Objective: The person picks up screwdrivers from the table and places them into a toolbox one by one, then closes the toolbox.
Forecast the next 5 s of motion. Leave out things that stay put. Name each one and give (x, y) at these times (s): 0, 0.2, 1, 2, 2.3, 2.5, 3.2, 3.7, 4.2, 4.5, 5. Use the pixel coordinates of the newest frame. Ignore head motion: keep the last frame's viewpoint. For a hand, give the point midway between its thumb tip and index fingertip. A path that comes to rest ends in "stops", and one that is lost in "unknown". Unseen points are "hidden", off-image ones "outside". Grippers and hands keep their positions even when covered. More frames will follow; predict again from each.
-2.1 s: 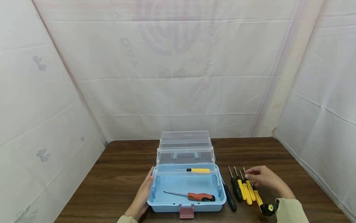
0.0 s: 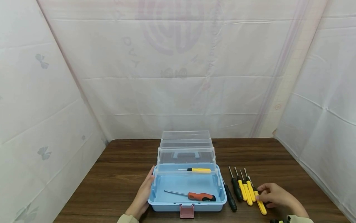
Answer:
yellow flathead screwdriver with black collar: (257, 196) (257, 196) (258, 195) (258, 194) (258, 195) (258, 195) (258, 194) (257, 190) (255, 186) (254, 184) (252, 180)
right hand: (253, 195) (253, 195) (253, 196) (253, 196) (254, 195) (254, 195) (254, 194) (254, 191) (252, 186) (251, 185) (249, 182)

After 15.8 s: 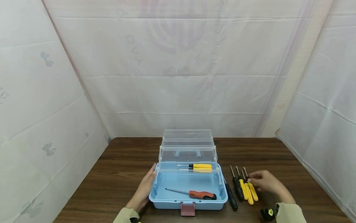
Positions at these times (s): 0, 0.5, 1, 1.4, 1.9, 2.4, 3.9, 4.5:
yellow screwdriver with black collar: (250, 184) (250, 184) (251, 184) (251, 184) (251, 184) (252, 184) (250, 175) (246, 170)
right hand: (245, 179) (246, 183) (247, 186) (248, 187) (248, 188) (250, 188) (247, 179) (244, 174)

